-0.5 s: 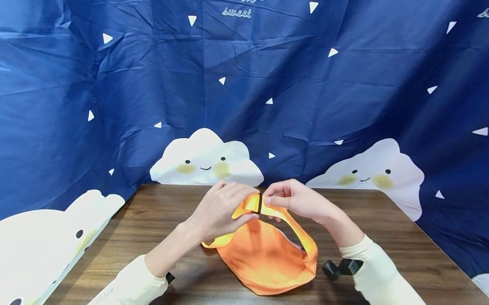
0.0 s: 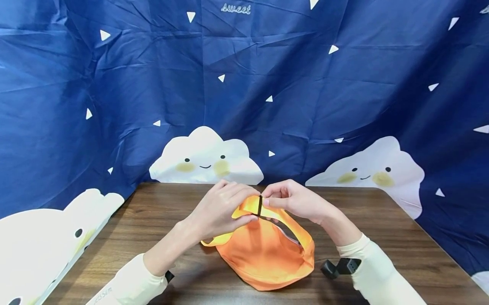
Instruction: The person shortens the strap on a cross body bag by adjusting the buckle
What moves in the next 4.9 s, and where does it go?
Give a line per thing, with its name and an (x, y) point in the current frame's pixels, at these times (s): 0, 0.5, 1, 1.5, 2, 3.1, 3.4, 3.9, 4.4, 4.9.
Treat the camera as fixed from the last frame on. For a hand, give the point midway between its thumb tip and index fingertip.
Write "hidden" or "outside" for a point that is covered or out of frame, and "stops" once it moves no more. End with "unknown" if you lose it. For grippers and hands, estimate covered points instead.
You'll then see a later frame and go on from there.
orange cross-body bag: (264, 252) (264, 252) (262, 252) (262, 251) (263, 250) (264, 251) (265, 251) (262, 246) stops
left hand: (264, 207) (264, 198) (261, 200) (257, 198) (261, 199) (262, 200) (263, 202) (260, 199) (256, 197) (263, 204)
right hand: (267, 205) (268, 201) (273, 193) (281, 185) (270, 196) (272, 201) (271, 202) stops

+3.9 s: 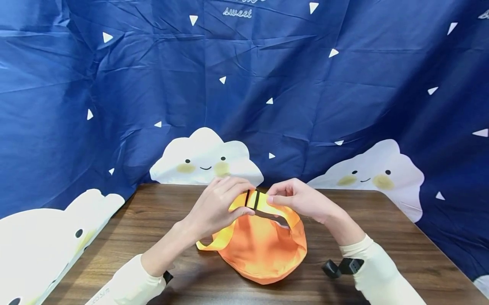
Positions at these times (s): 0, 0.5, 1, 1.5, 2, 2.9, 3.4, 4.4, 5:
orange cross-body bag: (262, 247) (259, 245) (261, 245) (262, 246) (260, 243) (255, 246) (255, 246) (275, 237) (276, 251)
left hand: (260, 201) (256, 199) (262, 206) (265, 209) (262, 206) (264, 213) (265, 206) (255, 213) (266, 217)
right hand: (272, 204) (274, 203) (274, 206) (271, 205) (273, 204) (268, 205) (266, 201) (299, 175) (282, 188)

